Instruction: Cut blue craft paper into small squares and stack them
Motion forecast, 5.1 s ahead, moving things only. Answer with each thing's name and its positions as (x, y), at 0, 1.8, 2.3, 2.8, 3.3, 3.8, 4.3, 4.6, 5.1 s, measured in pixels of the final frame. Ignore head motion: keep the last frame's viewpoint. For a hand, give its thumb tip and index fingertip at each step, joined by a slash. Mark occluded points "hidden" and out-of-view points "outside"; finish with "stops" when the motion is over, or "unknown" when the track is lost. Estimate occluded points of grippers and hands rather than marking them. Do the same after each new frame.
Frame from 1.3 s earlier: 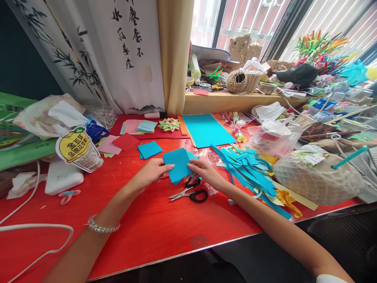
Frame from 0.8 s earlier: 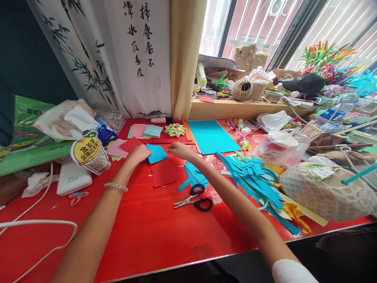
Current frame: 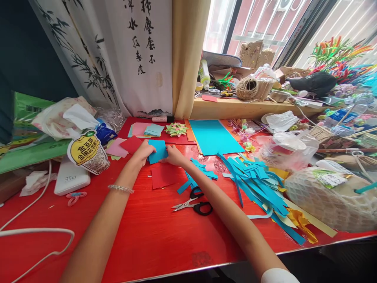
stack of blue paper squares: (157, 151) (177, 135) (177, 133) (175, 133) (166, 139) (161, 143) (163, 145) stops
right hand: (160, 162)/(165, 150) (182, 140)/(180, 142) (182, 138)/(180, 140) (181, 138)/(178, 141) (173, 142)/(172, 146) (167, 144)/(169, 139) (167, 145)/(167, 142) (165, 148)/(168, 143) (165, 146)/(171, 135)

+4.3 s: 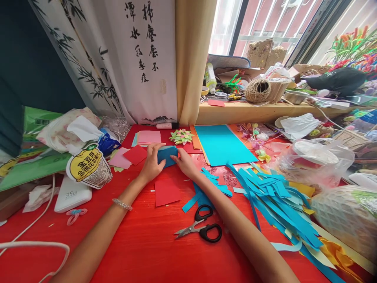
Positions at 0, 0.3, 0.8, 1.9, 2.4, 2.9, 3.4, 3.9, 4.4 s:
stack of blue paper squares: (167, 156) (168, 155) (169, 154) (169, 155) (168, 154) (168, 159) (169, 156) (169, 159) (174, 150)
left hand: (164, 159)/(166, 145) (164, 160)/(166, 149) (163, 160)/(173, 147) (168, 160)/(162, 143) (166, 160)/(160, 143) (161, 159)/(170, 152) (166, 162)/(163, 145) (166, 160)/(165, 158) (160, 159)/(163, 146)
right hand: (171, 156)/(172, 153) (169, 159)/(173, 153) (169, 157)/(175, 144) (174, 158)/(173, 154) (173, 159)/(171, 153) (170, 161)/(167, 156) (171, 164)/(172, 154) (173, 160)/(168, 155) (178, 146)/(176, 143)

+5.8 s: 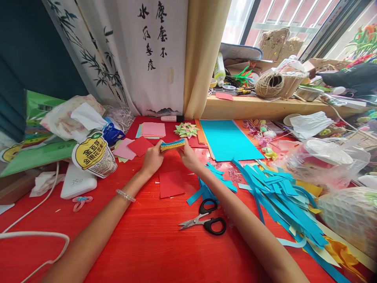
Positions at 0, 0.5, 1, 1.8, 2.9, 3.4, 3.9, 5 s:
stack of blue paper squares: (173, 145) (175, 149) (179, 144) hidden (162, 134) stops
red paper square: (172, 184) (172, 184) (172, 184) (172, 184) (169, 188) (162, 185) (152, 173) (155, 176)
small bunch of blue paper strips: (209, 185) (209, 185) (209, 185) (209, 185) (212, 179) (219, 180) (229, 180) (249, 195)
left hand: (166, 149)/(168, 148) (163, 149)/(169, 144) (178, 154)/(181, 149) unknown
right hand: (178, 148)/(175, 143) (181, 142)/(176, 144) (183, 143)/(190, 135) (271, 90)/(266, 79) (202, 189)/(203, 167) (216, 190)/(209, 177) (243, 196)/(222, 183) (247, 171)/(234, 157)

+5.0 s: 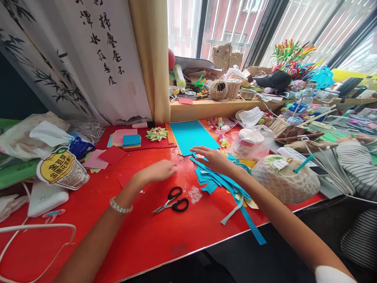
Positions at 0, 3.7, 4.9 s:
large blue paper sheet: (193, 136) (205, 132) (206, 134)
left hand: (178, 171)/(179, 171) (196, 145)/(197, 141) (185, 135)/(186, 135)
right hand: (196, 159)/(188, 150) (201, 142)/(200, 139) (201, 140)/(200, 138)

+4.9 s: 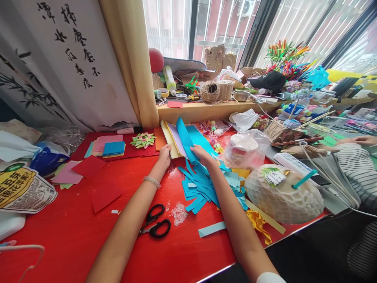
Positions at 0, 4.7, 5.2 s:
left hand: (173, 142)/(174, 141) (194, 177)/(200, 166) (174, 154)/(174, 154)
right hand: (190, 147)/(190, 145) (181, 140)/(185, 125) (178, 140)/(181, 126)

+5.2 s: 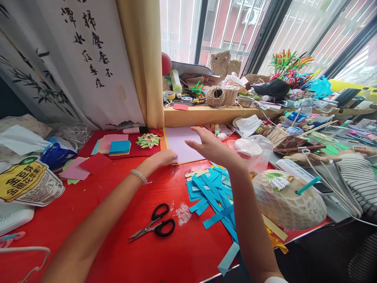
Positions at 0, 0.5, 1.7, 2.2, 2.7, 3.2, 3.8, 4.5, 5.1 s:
stack of blue paper squares: (120, 148) (120, 148) hidden hidden (126, 137) hidden hidden (128, 189) (136, 183)
red paper square: (110, 193) (110, 193) (110, 193) (110, 193) (110, 193) (92, 200) (90, 181) (88, 168) (79, 166)
right hand: (187, 142)/(189, 128) (187, 143)/(187, 136) (186, 167)/(189, 164) (184, 168)/(187, 166) (168, 143)/(173, 134) (147, 148)/(150, 146) (116, 188)/(118, 180) (153, 178)/(153, 175) (157, 177)/(155, 175)

